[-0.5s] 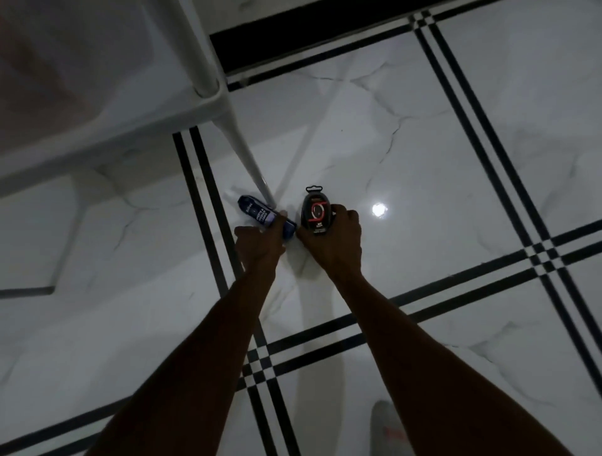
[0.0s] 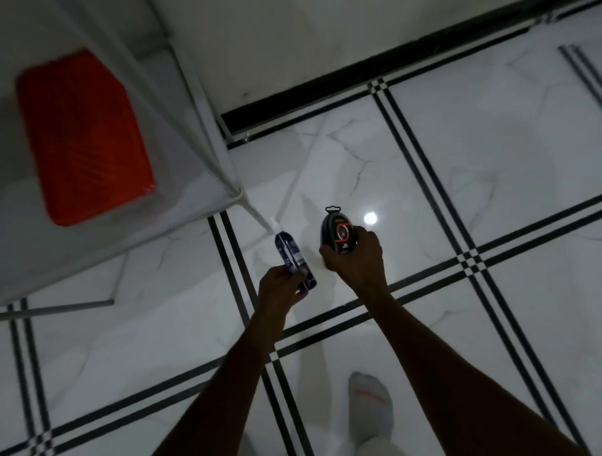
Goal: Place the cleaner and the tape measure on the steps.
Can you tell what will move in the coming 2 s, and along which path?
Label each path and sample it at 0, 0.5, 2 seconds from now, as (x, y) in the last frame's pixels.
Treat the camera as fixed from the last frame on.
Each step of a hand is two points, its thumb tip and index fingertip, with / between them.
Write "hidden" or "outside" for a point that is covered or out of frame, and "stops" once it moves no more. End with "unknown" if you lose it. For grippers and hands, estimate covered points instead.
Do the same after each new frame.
blue spray bottle with white nozzle: (293, 258) outside hidden
black and red oval tape measure: (340, 232) outside hidden
left hand: (305, 274)/(298, 271) outside unknown
right hand: (321, 250)/(339, 240) outside unknown

